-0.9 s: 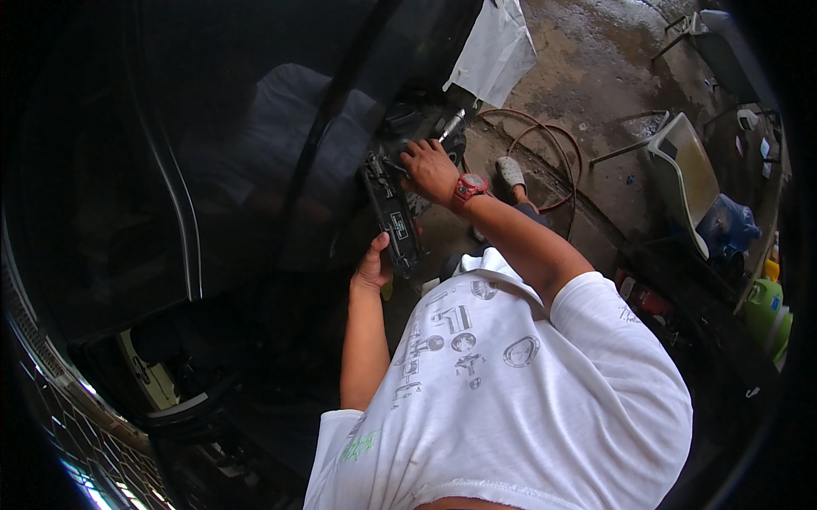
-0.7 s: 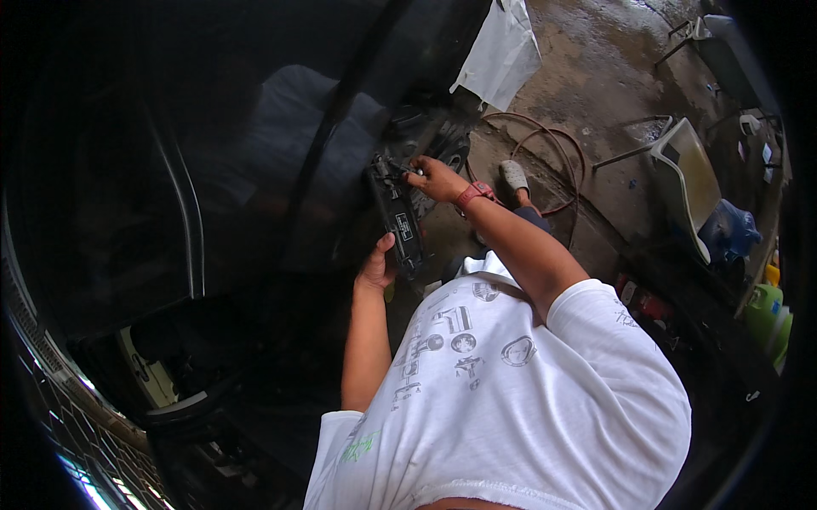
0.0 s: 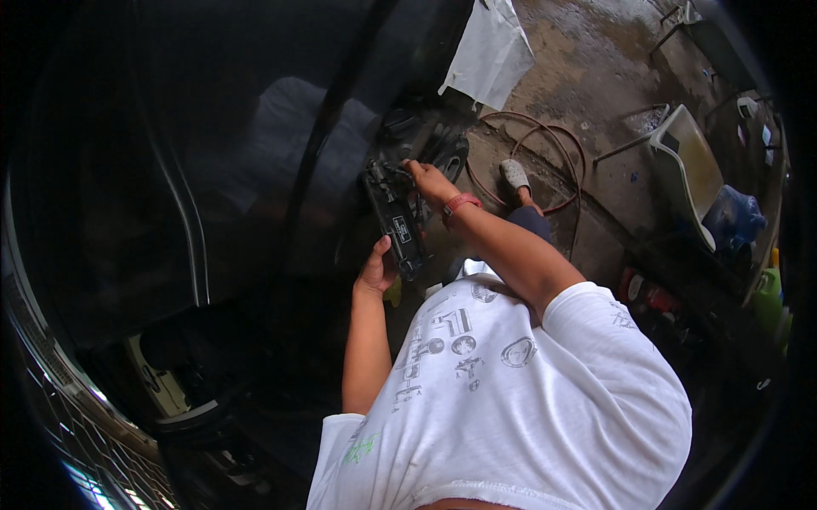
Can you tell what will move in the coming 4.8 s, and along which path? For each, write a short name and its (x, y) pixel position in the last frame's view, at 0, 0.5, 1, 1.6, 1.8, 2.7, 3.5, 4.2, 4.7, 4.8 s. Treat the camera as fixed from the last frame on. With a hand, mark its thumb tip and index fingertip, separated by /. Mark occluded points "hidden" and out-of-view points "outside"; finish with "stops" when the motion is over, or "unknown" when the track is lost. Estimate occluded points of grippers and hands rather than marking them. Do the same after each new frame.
chrome ratchet wrench with socket: hidden hidden hidden hidden hidden hidden (439, 174) (427, 258) (395, 314) (401, 310)
left hand: (385, 236)/(411, 222) (384, 238)/(409, 224) (384, 239)/(409, 224) (383, 238)/(410, 224) (384, 238)/(410, 224) (383, 240)/(409, 224) (382, 248)/(357, 230) (448, 285)/(439, 252) (402, 291)/(388, 300) (405, 289)/(397, 296)
right hand: (404, 158)/(399, 175) (398, 165)/(405, 172) (399, 168)/(399, 181) (396, 170)/(404, 179) (395, 174)/(406, 176) (396, 177)/(405, 175) (437, 177)/(443, 188) (485, 146)/(470, 134) (433, 183)/(429, 182) (419, 185)/(417, 182)

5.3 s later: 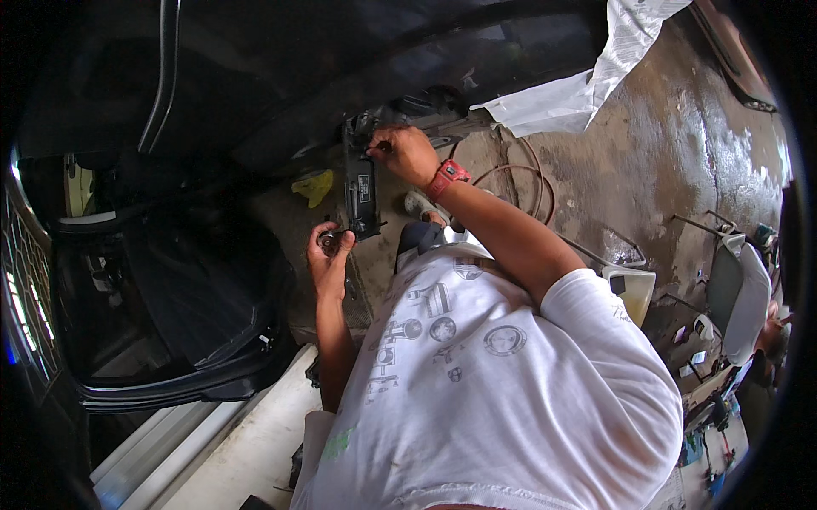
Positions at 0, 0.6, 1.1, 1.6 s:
chrome ratchet wrench with socket: (329, 241) (351, 230) (357, 226) (361, 225)
black hinged metal bracket with white label: (360, 178) (372, 178) stops
left hand: (350, 232)/(336, 227) (382, 225)/(363, 213) (387, 224)/(368, 209) (391, 223)/(370, 207)

